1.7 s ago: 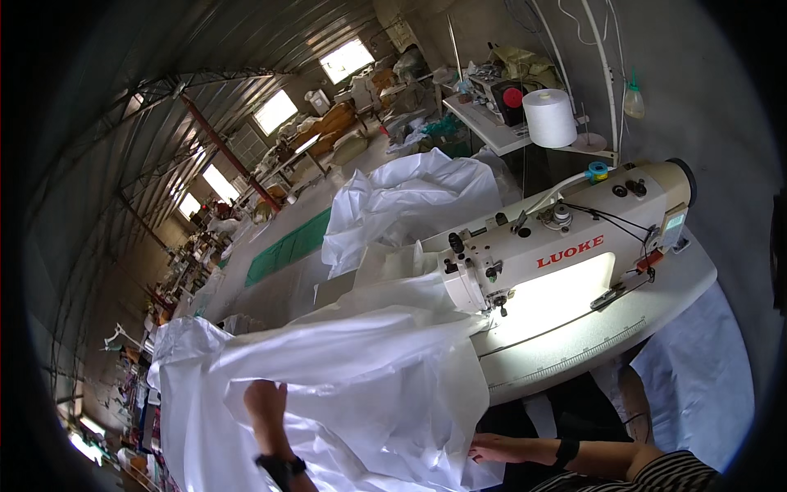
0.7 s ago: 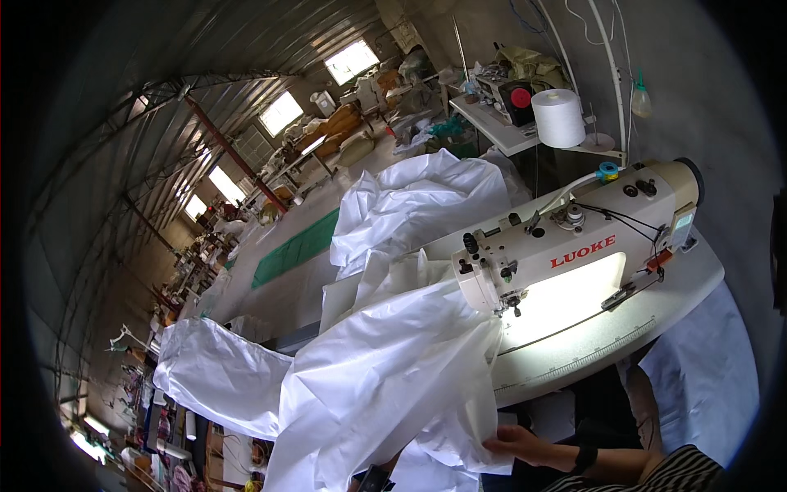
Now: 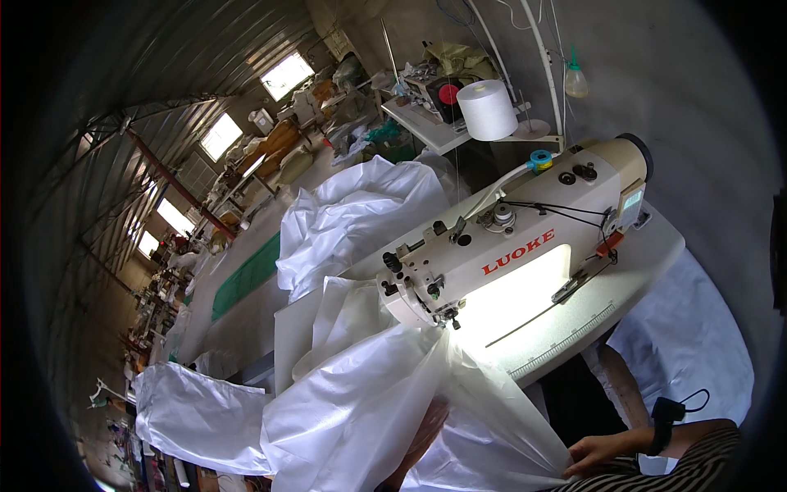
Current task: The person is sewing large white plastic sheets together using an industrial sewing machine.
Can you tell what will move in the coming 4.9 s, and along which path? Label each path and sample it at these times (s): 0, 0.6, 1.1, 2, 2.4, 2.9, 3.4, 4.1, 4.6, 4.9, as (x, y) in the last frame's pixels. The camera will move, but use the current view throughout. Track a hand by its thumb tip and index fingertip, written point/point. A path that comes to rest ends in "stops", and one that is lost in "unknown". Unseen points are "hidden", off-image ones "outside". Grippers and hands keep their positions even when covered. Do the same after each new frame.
large white plastic sheet: (384, 406) (382, 411) (370, 409) (378, 425) (380, 428) (385, 427) (391, 420) (375, 424) (382, 417) (382, 413)
left hand: (451, 442)/(450, 411) (404, 467)/(407, 466) (449, 435)/(457, 424) (391, 482)/(387, 476) (414, 486)/(411, 480) (472, 479)/(471, 474) (435, 481)/(437, 476) (420, 404)/(417, 388) (457, 387)/(452, 364) (460, 386)/(455, 364)
right hand: (566, 471)/(559, 474) (497, 401)/(507, 396) (456, 318)/(460, 315) (480, 458)/(474, 450) (462, 473)/(455, 462) outside (540, 441)/(540, 432) (503, 443)/(493, 458) (519, 446)/(518, 442) (511, 459)/(506, 452)

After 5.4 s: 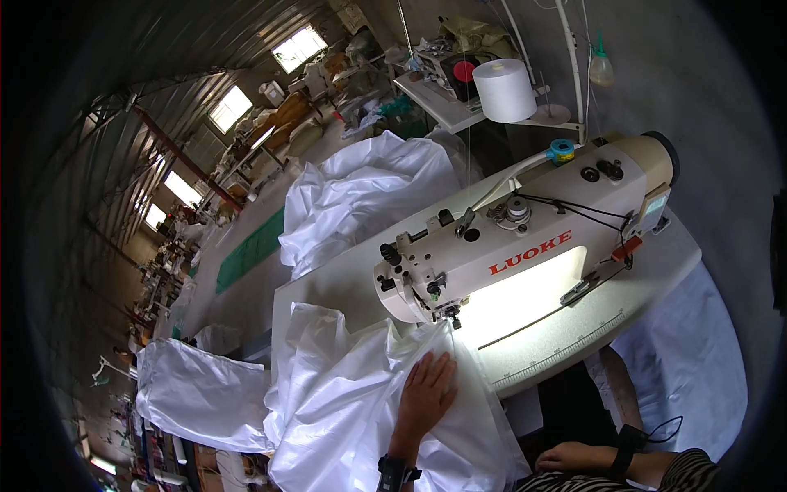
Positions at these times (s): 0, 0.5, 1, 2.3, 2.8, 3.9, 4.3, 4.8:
left hand: (454, 389)/(453, 364) (456, 363)/(453, 358) (456, 347)/(455, 336) (460, 351)/(456, 339) (454, 350)/(449, 335) (454, 356)/(453, 338) (454, 356)/(456, 339) (440, 373)/(442, 359)
right hand: (538, 465)/(534, 466) (526, 446)/(525, 442) (476, 321)/(484, 314) (480, 353)/(485, 351) (474, 346)/(477, 340) (465, 340)/(462, 330) (474, 368)/(470, 349) (463, 357)/(455, 336)

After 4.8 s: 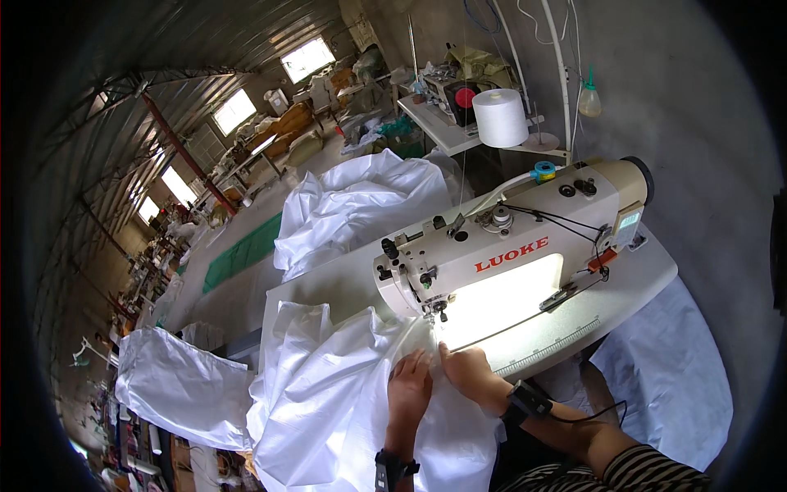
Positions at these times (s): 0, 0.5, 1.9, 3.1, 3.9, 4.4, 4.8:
large white plastic sheet: (359, 402) (360, 405) (372, 419) (375, 419) (373, 406) (371, 405) (360, 398)
left hand: (426, 371)/(428, 358) (415, 386)/(418, 372) (469, 484)/(463, 480) (484, 485)/(484, 482) (491, 485)/(493, 480) (492, 482)/(493, 474) (376, 398)/(358, 379)
right hand: (448, 359)/(441, 339) (457, 361)/(447, 340) outside outside (486, 411)/(460, 420) (472, 416)/(466, 387) (457, 406)/(449, 381)

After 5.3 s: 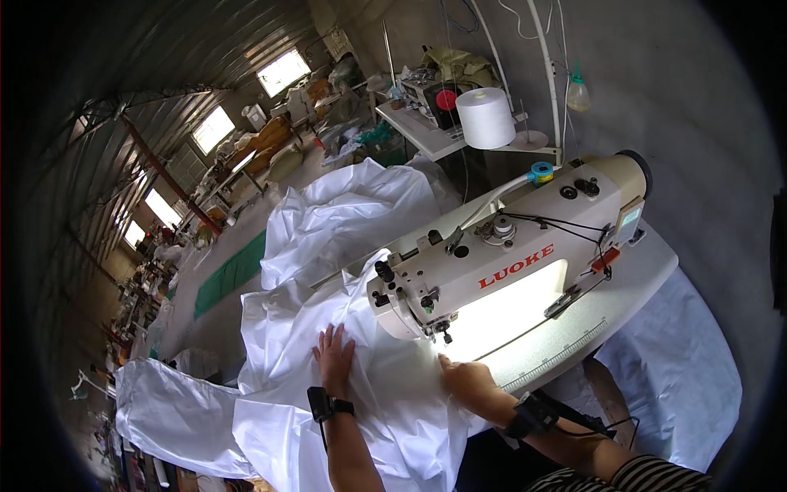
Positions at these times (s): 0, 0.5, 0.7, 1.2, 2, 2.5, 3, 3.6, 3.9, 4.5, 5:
large white plastic sheet: (344, 387) (356, 405) (355, 402) (334, 410) (348, 431) (347, 433) (353, 428) (348, 433) (350, 433) stops
left hand: (352, 345)/(339, 328) (463, 462)/(429, 457) (351, 491)/outside (292, 405)/(274, 394) outside (460, 491)/(439, 491) (443, 483)/(434, 480) outside outside/(418, 491) outside outside
right hand: (454, 381)/(447, 358) (491, 432)/(493, 415) (492, 466)/(487, 457) (505, 491)/(501, 482) (531, 484)/(520, 479) (531, 476)/(528, 471) (535, 480)/(525, 476) outside/(473, 484) outside outside/(488, 489) outside

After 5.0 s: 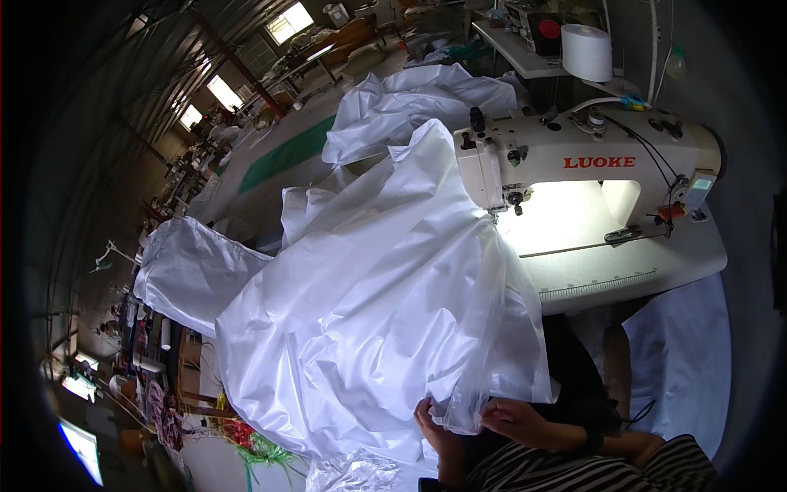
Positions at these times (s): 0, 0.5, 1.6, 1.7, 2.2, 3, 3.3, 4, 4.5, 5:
large white plastic sheet: (381, 307) (381, 306) (390, 301) (392, 300) (396, 303) (391, 305) (391, 303) (393, 293) (398, 286) (398, 266)
left hand: (453, 409)/(431, 401) (426, 427)/(425, 420) (469, 406)/(466, 397) (474, 409)/(471, 398) (488, 410)/(491, 407) (471, 409)/(477, 413) (479, 414)/(486, 410) (482, 416)/(488, 408) (493, 408)/(494, 408) (502, 398)/(505, 391)
right hand: (484, 423)/(478, 421) (517, 420)/(509, 409) (503, 436)/(498, 429) (505, 444)/(498, 441) (516, 444)/(505, 433) (510, 445)/(493, 426) (507, 448)/(488, 438) (517, 454)/(528, 450) (491, 366)/(486, 364) (517, 327)/(518, 297)

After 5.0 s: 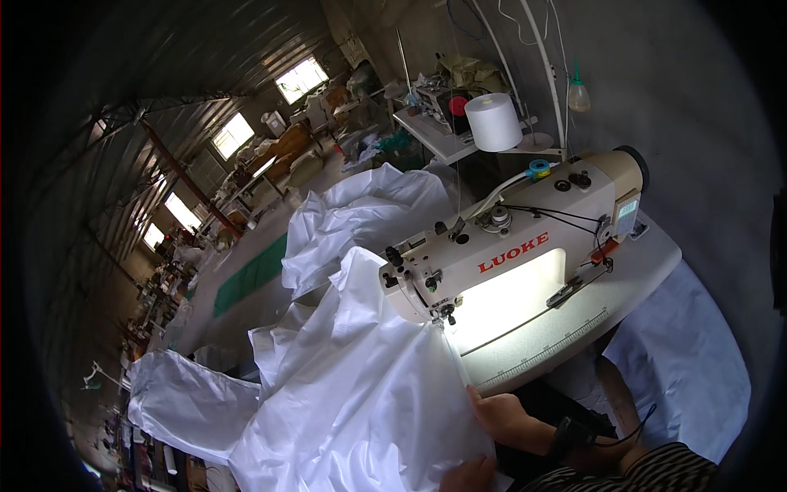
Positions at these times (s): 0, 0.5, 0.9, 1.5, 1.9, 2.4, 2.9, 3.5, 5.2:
large white plastic sheet: (359, 394) (341, 389) (338, 396) (318, 384) (317, 390) (319, 391) (325, 386) (338, 402) (356, 406)
left hand: (485, 470)/(486, 464) (452, 408)/(454, 404) (362, 410)/(339, 398) (346, 342)/(333, 328) (352, 383)/(339, 366) (355, 413)/(340, 401) (350, 406)/(336, 394) (428, 464)/(404, 465) (478, 485)/(472, 474)
right hand: (480, 410)/(474, 385) (452, 377)/(444, 353) (461, 375)/(451, 352) (468, 374)/(458, 353) (476, 385)/(469, 363) (486, 376)/(476, 374) (485, 371)/(478, 366) (502, 437)/(497, 428) (509, 482)/(494, 479)

